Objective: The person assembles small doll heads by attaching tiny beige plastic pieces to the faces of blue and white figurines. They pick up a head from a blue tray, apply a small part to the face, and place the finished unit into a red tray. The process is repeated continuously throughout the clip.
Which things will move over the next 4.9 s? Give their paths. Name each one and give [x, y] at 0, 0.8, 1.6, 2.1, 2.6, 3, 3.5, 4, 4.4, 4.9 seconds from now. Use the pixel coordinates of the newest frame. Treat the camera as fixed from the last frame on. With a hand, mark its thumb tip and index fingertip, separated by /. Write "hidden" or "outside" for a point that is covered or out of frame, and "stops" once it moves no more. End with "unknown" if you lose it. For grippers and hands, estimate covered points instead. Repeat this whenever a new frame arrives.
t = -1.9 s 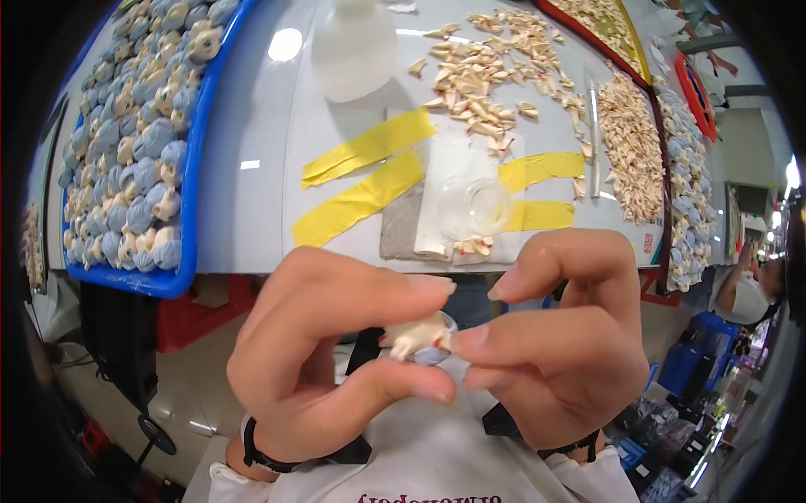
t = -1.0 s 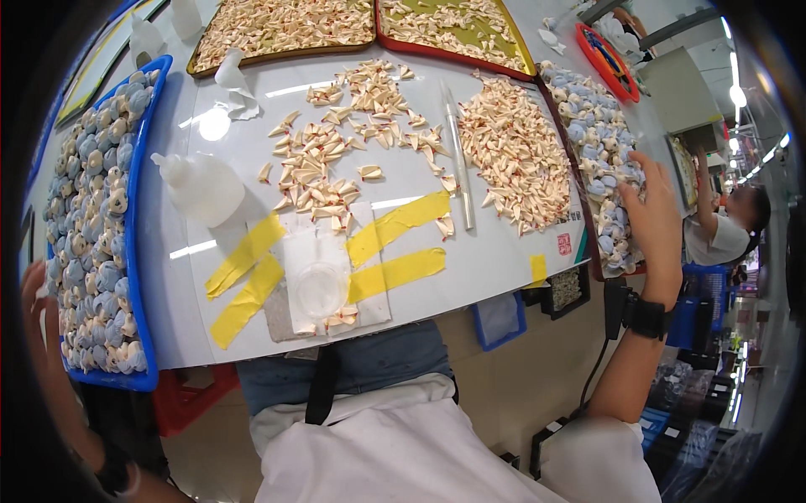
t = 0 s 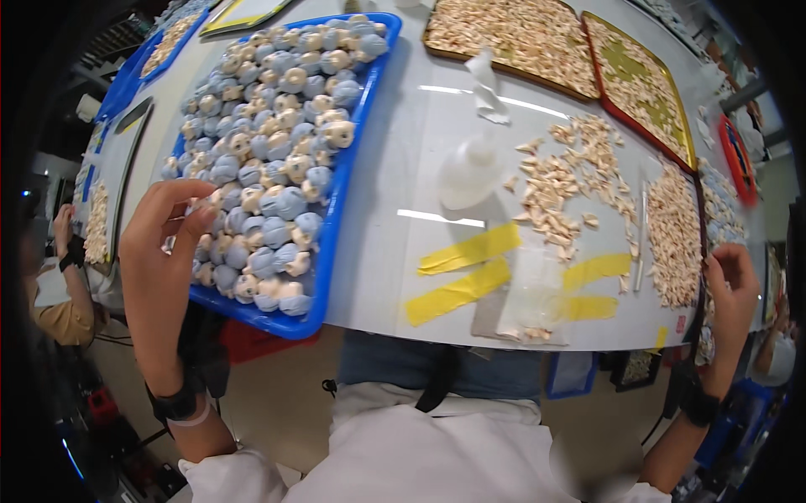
blue-haired doll head: [204, 205] [438, 365] [482, 378] [463, 381] [495, 383] [498, 384] [496, 413] [444, 364] [464, 369] [471, 386]
tiny beige doll ear: hidden [563, 300] [613, 346] [610, 352] [601, 389] [533, 418] [513, 414] [446, 375] [469, 380] [478, 395]
left hand: [201, 214]/[204, 198] [421, 366]/[449, 337] [511, 420]/[480, 354] [472, 420]/[438, 354] [519, 408]/[503, 342] [533, 427]/[504, 350] [513, 427]/[504, 384] [467, 403]/[446, 335] [478, 401]/[473, 346] [479, 411]/[484, 365]
right hand: [715, 261]/[718, 258] [591, 294]/[590, 285] [608, 349]/[637, 333] [608, 358]/[632, 342] [608, 388]/[624, 366] [526, 422]/[559, 404] [530, 383]/[535, 399] [653, 255]/[657, 243] [640, 242]/[643, 237] [645, 242]/[643, 235]

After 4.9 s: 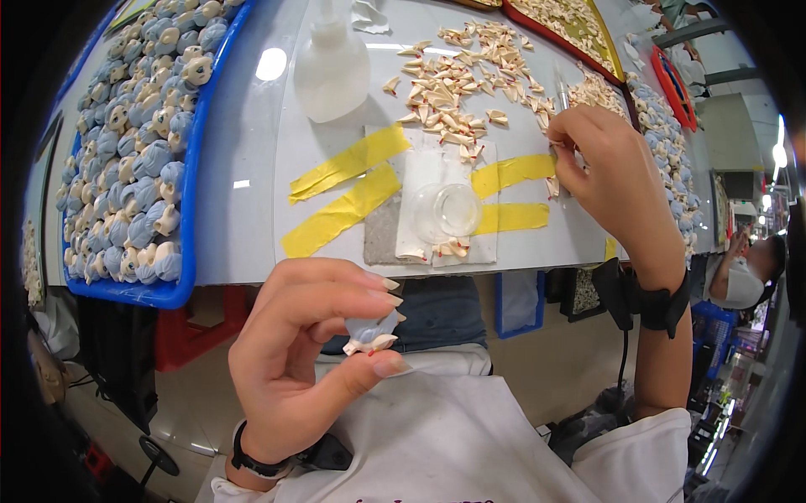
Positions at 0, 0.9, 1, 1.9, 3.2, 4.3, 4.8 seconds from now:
blue-haired doll head: [371, 331] [369, 348] [365, 346] [391, 345] [688, 206] hidden hidden
blue-haired doll head: hidden hidden hidden hidden hidden [116, 74] [96, 92]
tiny beige doll ear: [383, 341] [356, 354] [338, 350] [356, 349] hidden hidden hidden
tiny beige doll ear: hidden [512, 193] [466, 201] [427, 356] hidden hidden hidden
left hand: [393, 362]/[380, 301] [397, 391]/[359, 316] [406, 401]/[363, 326] [425, 428]/[367, 303] [113, 263]/[109, 233] [128, 81]/[141, 44] [109, 98]/[106, 85]
right hand: [571, 145]/[567, 138] [533, 210]/[534, 189] [512, 210]/[504, 194] [433, 350]/[454, 349] [689, 208]/[691, 195] [655, 155]/[648, 146] [654, 171]/[655, 171]

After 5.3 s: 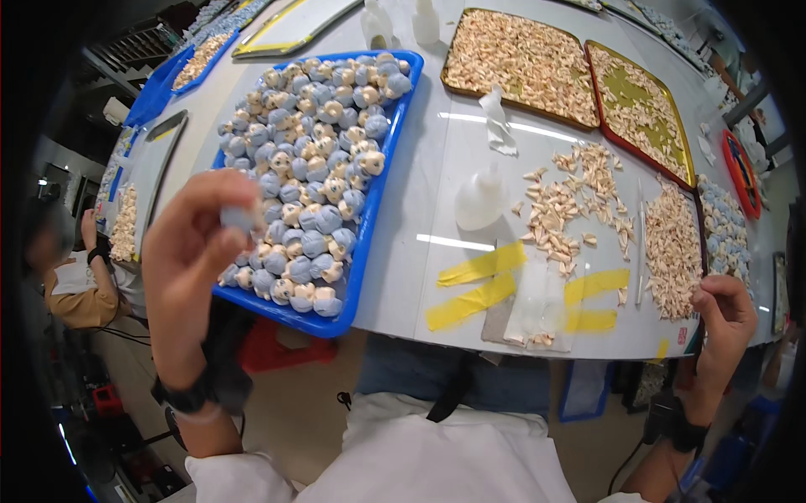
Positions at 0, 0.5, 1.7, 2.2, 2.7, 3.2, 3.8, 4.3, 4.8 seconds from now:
blue-haired doll head: [239, 219] [449, 361] [505, 383] [506, 408] [487, 384] [481, 383] [475, 369] [475, 368] [498, 379]
tiny beige doll ear: hidden [648, 311] [533, 404] [526, 403] [498, 389] [491, 387] [472, 378] stops
tiny beige doll ear: hidden hidden hidden hidden hidden hidden [619, 299] [559, 316] [527, 388]
left hand: [241, 228]/[246, 195] [453, 394]/[438, 320] [520, 434]/[509, 356] [528, 416]/[522, 372] [499, 422]/[489, 360] [492, 422]/[484, 361] [491, 405]/[476, 346] [485, 431]/[475, 378] [520, 416]/[489, 341]
right hand: [697, 293]/[705, 287] [649, 316]/[660, 308] [534, 402]/[558, 383] [533, 379]/[545, 389] [602, 250]/[604, 240] [623, 257]/[627, 249] [622, 302]/[632, 288] [580, 317]/[577, 312] [527, 392]/[545, 378]

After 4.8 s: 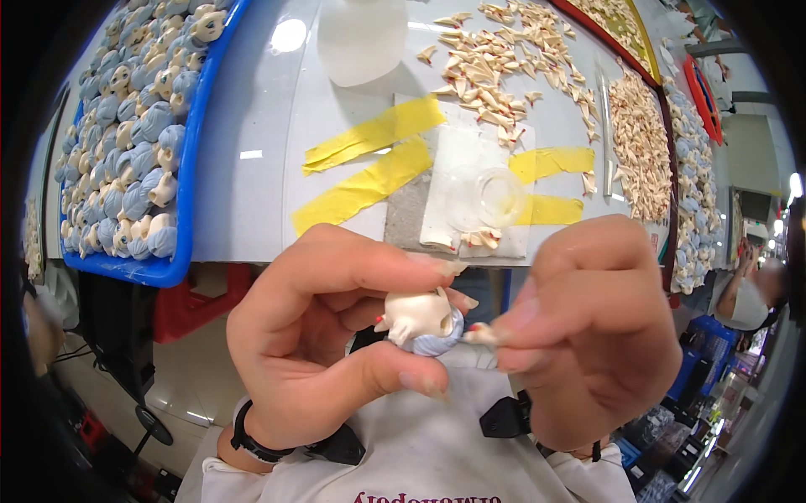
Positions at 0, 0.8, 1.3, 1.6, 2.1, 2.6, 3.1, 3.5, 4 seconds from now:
blue-haired doll head: [422, 322] [467, 324] [708, 216] [706, 194] hidden hidden hidden hidden hidden
tiny beige doll ear: [480, 334] [495, 324] hidden hidden hidden hidden hidden hidden hidden
left hand: [475, 401]/[399, 250] [468, 356]/[458, 295] [242, 281]/[212, 193] [148, 242]/[148, 194] [69, 208]/[76, 174] [54, 198]/[63, 167] [65, 200]/[75, 178] [81, 195]/[90, 176] [70, 212]/[79, 193]
right hand: [480, 341]/[512, 316] [457, 400]/[494, 235] [705, 214]/[713, 202] [699, 196]/[711, 175] [701, 207]/[712, 182] [666, 199]/[667, 187] [701, 211]/[700, 208] [677, 197]/[681, 194] [698, 259]/[701, 262]

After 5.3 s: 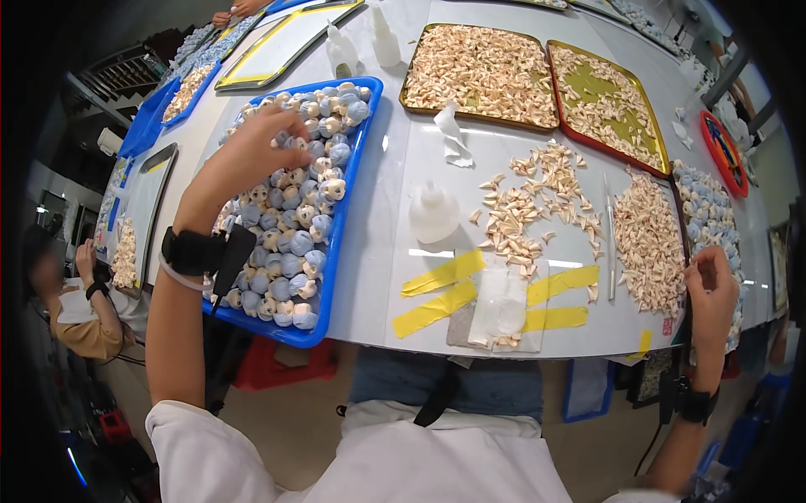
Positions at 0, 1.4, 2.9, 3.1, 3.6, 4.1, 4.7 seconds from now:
blue-haired doll head: [290, 142] [437, 384] [476, 400] [443, 376] [434, 361] [446, 367] [435, 364]
tiny beige doll ear: hidden [521, 317] [484, 404] [452, 388] [434, 374] [430, 369] [424, 371]
tiny beige doll ear: hidden hidden hidden hidden hidden [629, 341] [615, 276]
left hand: [302, 154]/[301, 140] [448, 418]/[442, 370] [488, 422]/[474, 376] [474, 422]/[442, 357] [466, 408]/[432, 335] [471, 402]/[445, 330] [458, 398]/[430, 333]
right hand: [694, 268]/[699, 267] [545, 307]/[544, 300] [493, 390]/[497, 392] [591, 314]/[604, 300] [619, 255]/[626, 253] [627, 348]/[631, 316] [620, 282]/[626, 273]

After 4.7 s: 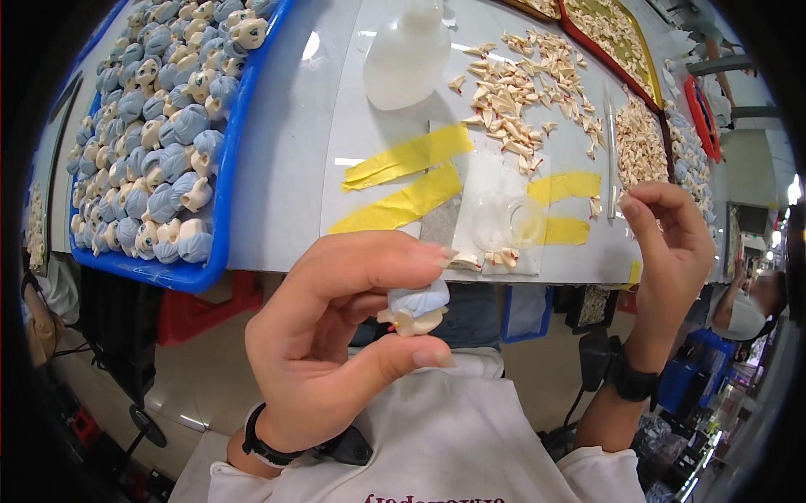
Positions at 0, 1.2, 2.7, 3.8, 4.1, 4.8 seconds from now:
blue-haired doll head: [417, 306] [363, 312] [422, 367] [358, 331] [369, 332] [411, 325]
tiny beige doll ear: [398, 319] [369, 321] [431, 369] [328, 342] [332, 345] [365, 335]
crumpled white tissue: hidden outside [573, 309] outside stops
left hand: [461, 362]/[401, 251] [395, 372]/[355, 256] [449, 439]/[426, 315] [402, 402]/[333, 271] [415, 395]/[358, 290] [452, 399]/[404, 310]
right hand: [630, 203]/[638, 194] [651, 33]/[647, 17] [596, 296]/[640, 289] [597, 156]/[601, 143] [630, 158]/[633, 153] [619, 267]/[627, 252]

